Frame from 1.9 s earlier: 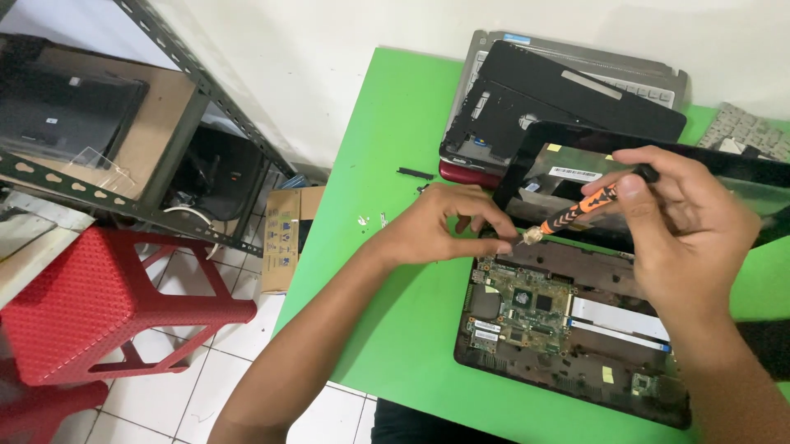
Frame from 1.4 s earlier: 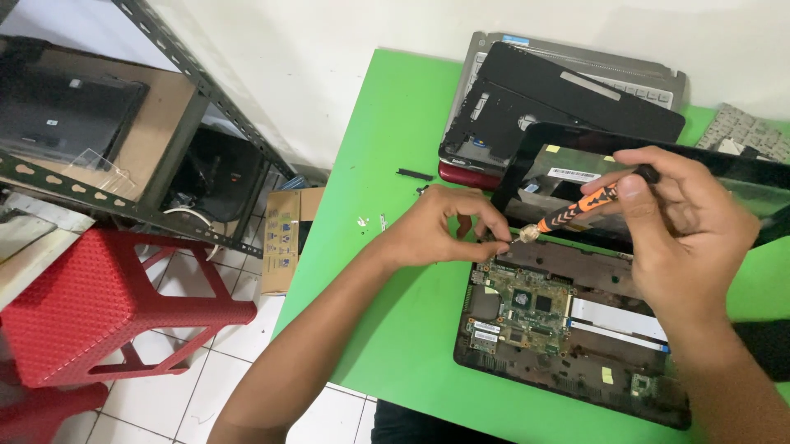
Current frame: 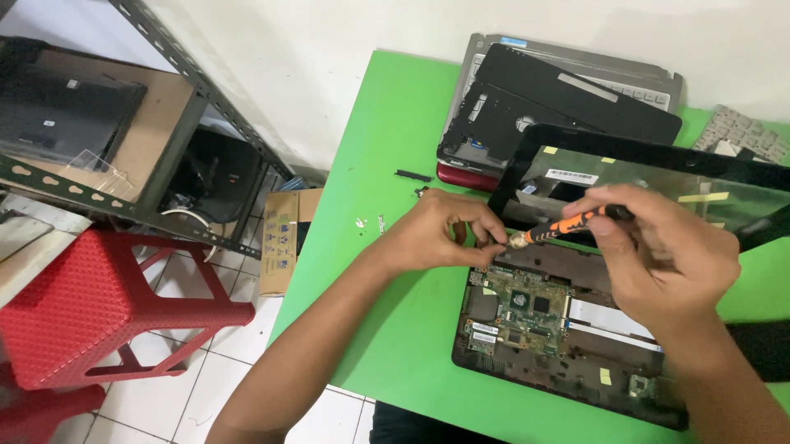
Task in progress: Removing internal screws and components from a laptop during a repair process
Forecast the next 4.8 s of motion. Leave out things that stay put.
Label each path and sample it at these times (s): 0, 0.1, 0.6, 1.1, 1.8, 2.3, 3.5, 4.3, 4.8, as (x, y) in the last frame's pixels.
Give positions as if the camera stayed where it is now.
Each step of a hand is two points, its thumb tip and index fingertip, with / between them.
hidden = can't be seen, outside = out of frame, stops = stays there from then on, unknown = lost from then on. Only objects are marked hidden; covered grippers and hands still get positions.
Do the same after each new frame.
orange and black screwdriver: (565, 226) (556, 232) (567, 221) (587, 204) (596, 203) (603, 204) (594, 203) (548, 235) (520, 251)
left hand: (501, 253)/(505, 243) (500, 253)/(505, 244) (502, 235)/(500, 228) (501, 218)/(505, 197) (499, 215)/(498, 211) (496, 211)/(495, 207) (501, 220)/(500, 211) (483, 260)/(511, 191) (495, 233)/(489, 209)
right hand: (589, 210)/(593, 191) (580, 224)/(581, 204) (588, 209)/(605, 193) (621, 187)/(637, 179) (649, 180)/(657, 176) (664, 181)/(668, 181) (644, 183)/(651, 176) (562, 225)/(573, 201) (528, 242)/(530, 226)

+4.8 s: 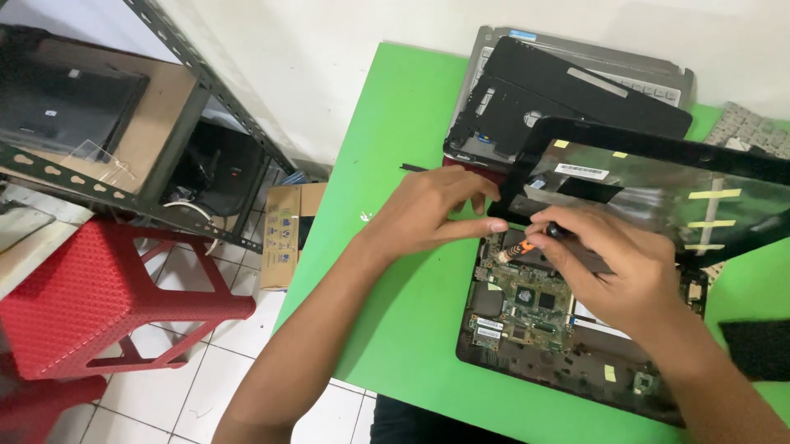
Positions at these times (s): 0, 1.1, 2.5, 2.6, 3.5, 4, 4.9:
orange and black screwdriver: (527, 245) (517, 253) (511, 242) stops
left hand: (502, 228)/(495, 203) (505, 231)/(498, 207) (491, 206)/(481, 222) (480, 230)/(488, 238) (503, 263)/(496, 255) (512, 267)/(496, 245) (507, 261)/(492, 243)
right hand: (535, 237)/(538, 221) (523, 253)/(527, 231) (523, 243)/(505, 203) (510, 246)/(509, 209) (509, 249)/(498, 222) (517, 240)/(502, 206) (512, 251)/(493, 220)

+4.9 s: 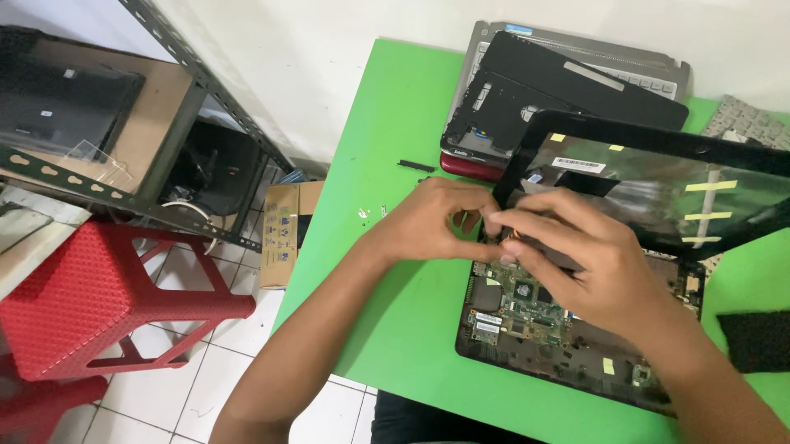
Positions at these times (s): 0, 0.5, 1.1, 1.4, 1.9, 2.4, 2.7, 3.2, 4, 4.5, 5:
orange and black screwdriver: (511, 236) (508, 243) (519, 244) (526, 244) (513, 241) (520, 248) (518, 248) (522, 246) (514, 242) (517, 246) (511, 243)
left hand: (506, 256)/(491, 238) (516, 271)/(492, 244) (515, 267)/(522, 250) (511, 262)/(517, 240) (509, 262)/(508, 243) (514, 268)/(517, 254) (512, 263)/(512, 243) (517, 261)/(522, 254) (509, 262)/(505, 242) (511, 267)/(516, 251) (513, 264)/(518, 240)
right hand: (511, 246)/(492, 215) (520, 246)/(496, 209) (524, 236)/(509, 211) (542, 243)/(512, 204) (522, 240)/(504, 202) (531, 242)/(515, 216) (523, 241)/(509, 213) (528, 240)/(517, 209) (529, 252)/(511, 199) (525, 247)/(509, 207) (523, 240)/(500, 206)

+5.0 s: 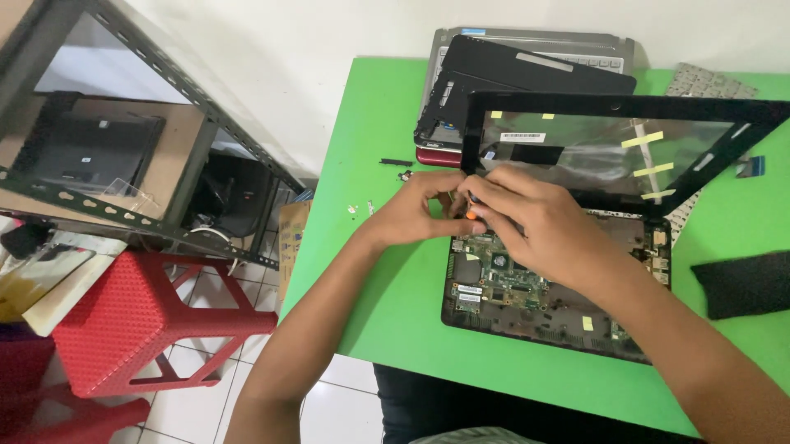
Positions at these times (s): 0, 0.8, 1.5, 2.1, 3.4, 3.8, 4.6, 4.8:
orange and black screwdriver: (472, 211) (473, 213) (474, 213) (484, 208) (665, 224) (645, 227) (634, 229) (645, 229)
left hand: (480, 231)/(481, 209) (480, 232)/(473, 216) (476, 230)/(480, 216) (475, 234)/(484, 211) (465, 251)/(442, 261) (471, 248)/(464, 242) stops
right hand: (482, 206)/(458, 179) (482, 203)/(459, 182) (479, 209)/(466, 181) (496, 197)/(483, 175) (726, 192)/(727, 178) (696, 194)/(698, 180) (686, 195)/(686, 183) (693, 195)/(692, 182)

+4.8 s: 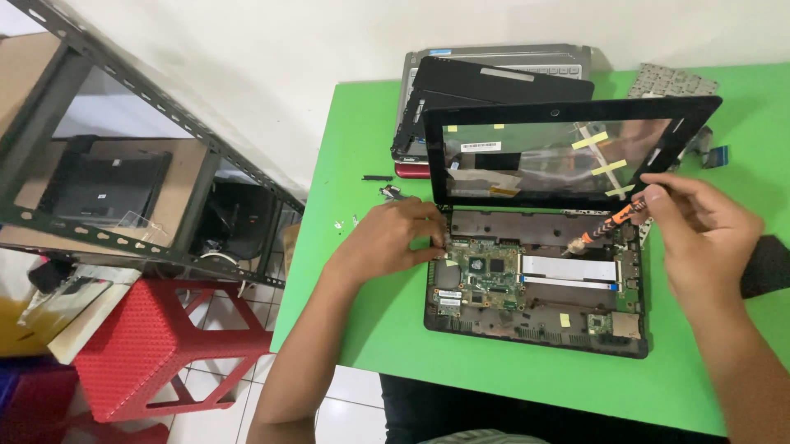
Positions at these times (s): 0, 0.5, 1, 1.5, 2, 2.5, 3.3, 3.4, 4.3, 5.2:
orange and black screwdriver: (610, 223) (643, 226) (632, 227) (636, 224) (631, 215) (596, 216) (581, 221) (580, 224) (691, 233) (668, 234)
small circuit board with ribbon cable: (391, 192) (391, 192) (393, 198) (406, 203) (459, 210) (464, 206) (471, 231) (477, 230) (480, 223) (479, 223)
left hand: (444, 253)/(437, 249) (345, 134)/(347, 123) (400, 216)/(392, 188) (403, 206)/(405, 208) (458, 226)/(455, 202) (464, 214)/(465, 200) (488, 242)/(485, 232) (492, 246)/(488, 231) (486, 234)/(483, 220) (485, 233)/(482, 219)
right hand: (649, 187)/(648, 175) (686, 174)/(679, 177) (677, 174)/(666, 183) (677, 176)/(666, 187) (693, 173)/(667, 188) (645, 214)/(625, 205) (630, 219)/(617, 206) (629, 221)/(615, 208) (677, 181)/(691, 213) (655, 207)/(684, 191)

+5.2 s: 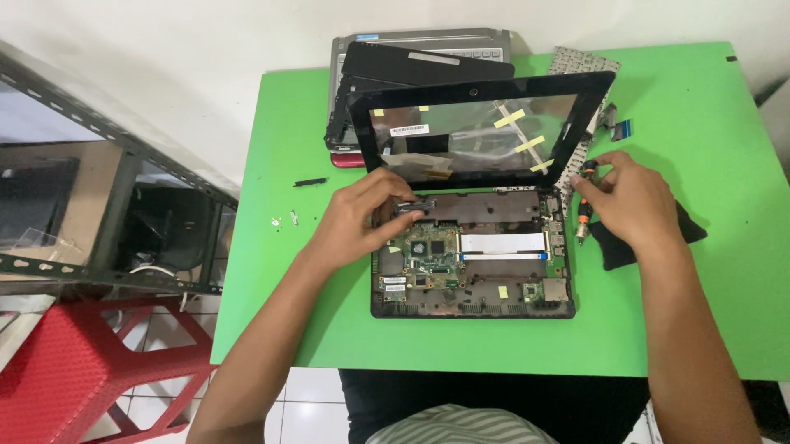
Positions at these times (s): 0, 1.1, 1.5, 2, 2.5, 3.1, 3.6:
small circuit board with ribbon cable: (413, 206) (322, 192) (324, 191) (285, 162) (310, 185) (333, 206) (333, 206)
left hand: (418, 216)/(414, 202) (349, 175)/(344, 197) (350, 176)/(332, 201) (305, 140)/(295, 175) (355, 196)/(328, 190) (355, 134)/(331, 113) (342, 138)/(326, 133)
right hand: (574, 179)/(597, 163) (586, 162)/(583, 159) (603, 146)/(602, 140) (589, 156)/(584, 151) (585, 161)/(582, 154) stops

